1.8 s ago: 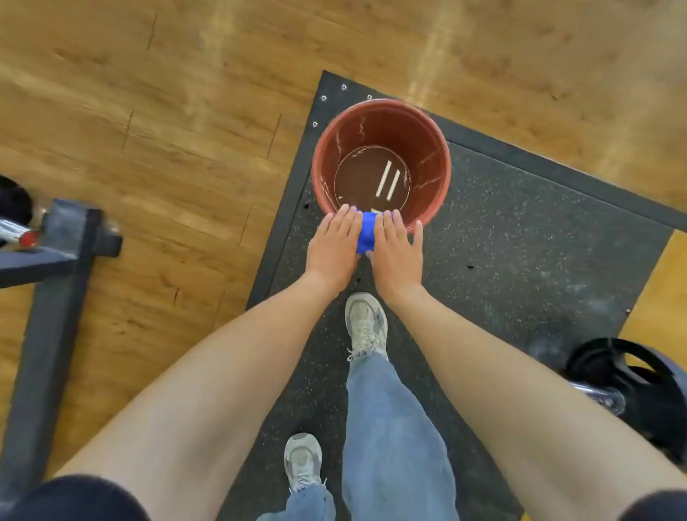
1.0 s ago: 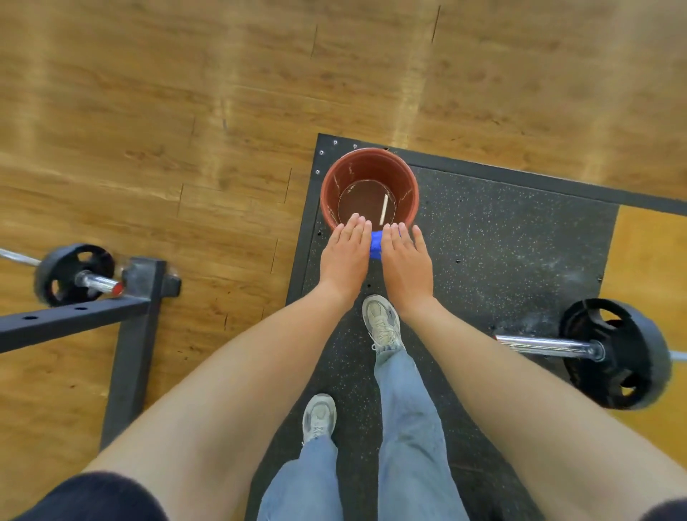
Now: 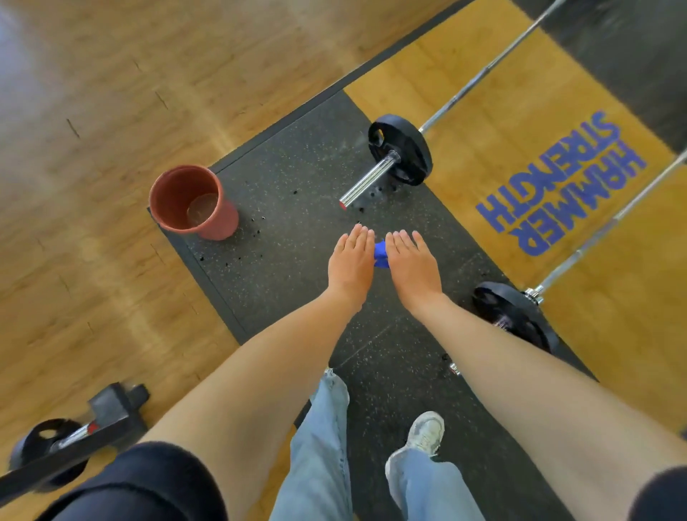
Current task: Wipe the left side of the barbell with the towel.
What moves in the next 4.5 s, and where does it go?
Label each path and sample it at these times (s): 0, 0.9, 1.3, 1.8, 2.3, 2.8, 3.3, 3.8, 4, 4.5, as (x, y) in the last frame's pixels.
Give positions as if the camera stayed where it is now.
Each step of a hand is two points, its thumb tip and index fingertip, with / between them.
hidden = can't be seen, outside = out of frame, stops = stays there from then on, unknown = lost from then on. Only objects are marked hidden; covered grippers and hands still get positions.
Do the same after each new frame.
blue towel: (381, 255) (573, 338) (568, 340) (515, 364) (459, 362) (477, 347) (492, 341) (487, 341) (467, 354) (463, 348)
left hand: (361, 270)/(367, 228) (563, 345)/(558, 310) (567, 358)/(547, 330) (514, 381)/(497, 357) (471, 370)/(462, 354) (485, 362)/(469, 346) (496, 356)/(481, 339) (488, 364)/(478, 342) (477, 369)/(462, 354) (475, 359)/(455, 346)
right hand: (400, 266)/(396, 227) (586, 350)/(581, 329) (585, 341)/(564, 322) (527, 359)/(507, 349) (481, 360)/(463, 351) (498, 350)/(489, 334) (527, 338)/(533, 322) (529, 334)/(531, 315) (528, 338)/(528, 318) (517, 329)/(515, 307)

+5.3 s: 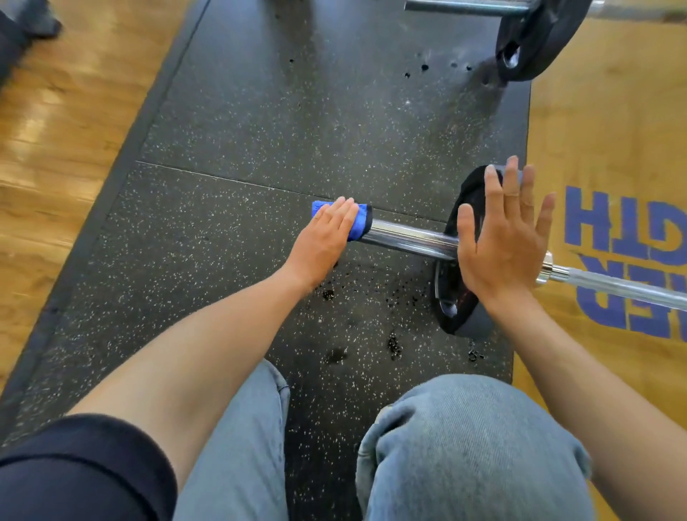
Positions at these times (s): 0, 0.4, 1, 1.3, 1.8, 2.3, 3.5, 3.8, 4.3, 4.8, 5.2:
blue towel: (346, 217) (374, 195) (360, 160) (368, 148) (378, 135) (401, 126) (391, 164) (392, 179) (339, 189) (337, 230) (333, 264)
barbell with black plates: (545, 269) (546, 241) (507, 220) (496, 191) (550, 197) (517, 185) (548, 216) (546, 225) (544, 244) (550, 287) (551, 314)
left hand: (324, 233)/(347, 206) (356, 209)/(374, 188) (374, 185)/(368, 155) (343, 159)/(376, 133) (361, 153)/(384, 121) (389, 148)/(407, 113) (372, 175)/(393, 157) (378, 199)/(401, 171) (327, 216)/(348, 187) (333, 258)/(351, 237) (328, 289)/(343, 255)
right hand: (470, 204)/(499, 168) (480, 138)/(507, 118) (485, 69)/(504, 73) (512, 103)/(550, 57) (495, 105)/(533, 70) (505, 56)/(542, 40) (489, 164)/(534, 125) (480, 196)/(527, 158) (480, 149)/(519, 120) (471, 230)/(515, 185) (458, 260)/(500, 220)

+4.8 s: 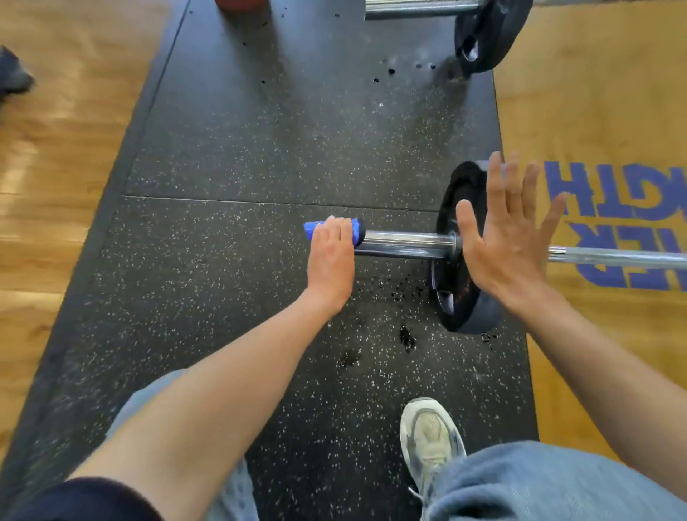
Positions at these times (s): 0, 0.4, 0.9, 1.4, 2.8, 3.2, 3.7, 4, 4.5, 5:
blue towel: (335, 230) (335, 264) (345, 292) (375, 299) (335, 269) (329, 258) (339, 228) (357, 198) (352, 151) (347, 122)
barbell with black plates: (550, 254) (550, 278) (561, 313) (561, 319) (504, 281) (495, 260) (548, 242) (547, 212) (537, 159) (531, 135)
left hand: (335, 258)/(349, 235) (335, 289)/(344, 253) (350, 320)/(355, 279) (374, 326)/(390, 298) (337, 291)/(346, 257) (326, 281)/(336, 246) (340, 251)/(349, 220) (351, 218)/(365, 194) (341, 179)/(360, 140) (336, 146)/(352, 118)
right hand: (467, 203)/(502, 154) (459, 234)/(493, 190) (489, 246)/(518, 202) (476, 259)/(508, 218) (494, 273)/(534, 228) (497, 241)/(528, 204) (484, 225)/(511, 185) (488, 164)/(518, 115) (474, 72)/(487, 39) (462, 65)/(485, 24)

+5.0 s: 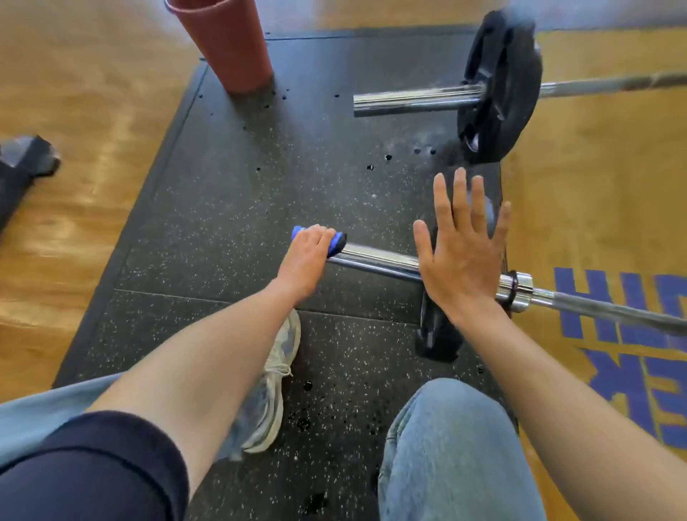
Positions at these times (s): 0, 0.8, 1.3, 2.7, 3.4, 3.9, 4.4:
blue towel: (321, 238) (377, 205) (419, 194) (389, 225) (364, 279) (359, 307) (385, 352)
barbell with black plates: (515, 290) (519, 235) (516, 215) (514, 258) (516, 325) (496, 354) (480, 384)
left hand: (309, 263)/(327, 235) (366, 219)/(384, 196) (406, 212)/(431, 180) (391, 249)/(402, 224) (354, 305)/(370, 268) (348, 330)/(368, 284) (378, 363)/(400, 323)
right hand: (425, 222)/(452, 179) (452, 154)/(476, 115) (447, 136)/(472, 104) (437, 172)/(463, 130) (409, 289)/(433, 245) (387, 335)/(417, 287) (406, 400)/(437, 333)

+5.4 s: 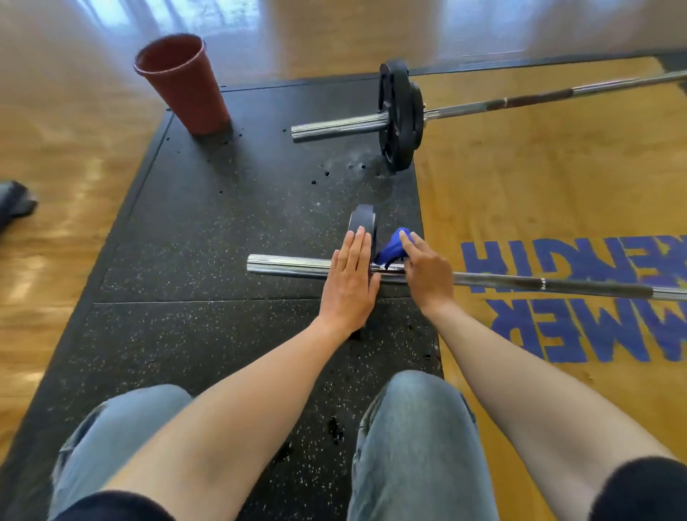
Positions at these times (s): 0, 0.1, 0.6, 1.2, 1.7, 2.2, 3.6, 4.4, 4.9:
blue towel: (393, 248) (383, 249) (402, 255) (406, 250) (398, 239) (399, 232) (391, 188) (387, 215) (397, 244)
barbell with black plates: (389, 272) (387, 270) (421, 261) (434, 250) (427, 242) (423, 236) (432, 192) (425, 210) (419, 240)
left hand: (375, 272)/(362, 234) (372, 269)/(360, 233) (378, 247)/(367, 221) (381, 211)/(369, 188) (384, 246)/(367, 211) (382, 219)/(362, 189) (392, 158)/(376, 132) (377, 214)/(364, 181) (378, 204)/(363, 180)
right hand: (412, 260)/(406, 234) (403, 263)/(394, 237) (384, 273)/(383, 243) (396, 260)/(384, 228) (386, 256)/(386, 224) (387, 256)/(384, 222) (395, 187)/(396, 191) (394, 219)/(392, 208) (398, 262)/(387, 237)

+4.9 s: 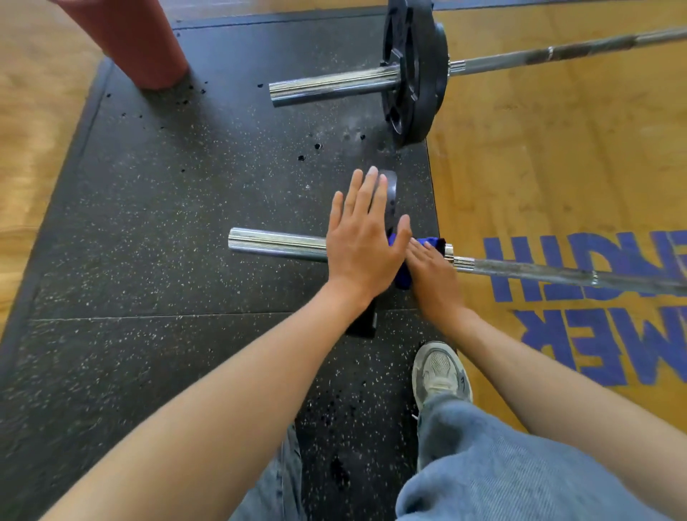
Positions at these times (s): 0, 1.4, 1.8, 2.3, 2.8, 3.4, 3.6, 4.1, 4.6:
blue towel: (414, 256) (405, 353) (402, 376) (397, 422) (417, 442) (430, 484) (418, 484) (434, 515) outside
barbell with black plates: (450, 259) (491, 391) (383, 336) (383, 405) (520, 469) outside outside outside outside
left hand: (399, 216)/(376, 177) (390, 396)/(346, 357) (401, 388)/(359, 348) (408, 492)/(357, 461) (406, 461)/(356, 417) outside outside outside outside
right hand: (415, 278)/(402, 246) (427, 368)/(393, 341) (422, 381)/(389, 362) (432, 421)/(399, 407) (439, 455)/(404, 447) (453, 499)/(420, 481) (450, 497)/(418, 472) outside/(409, 520) outside

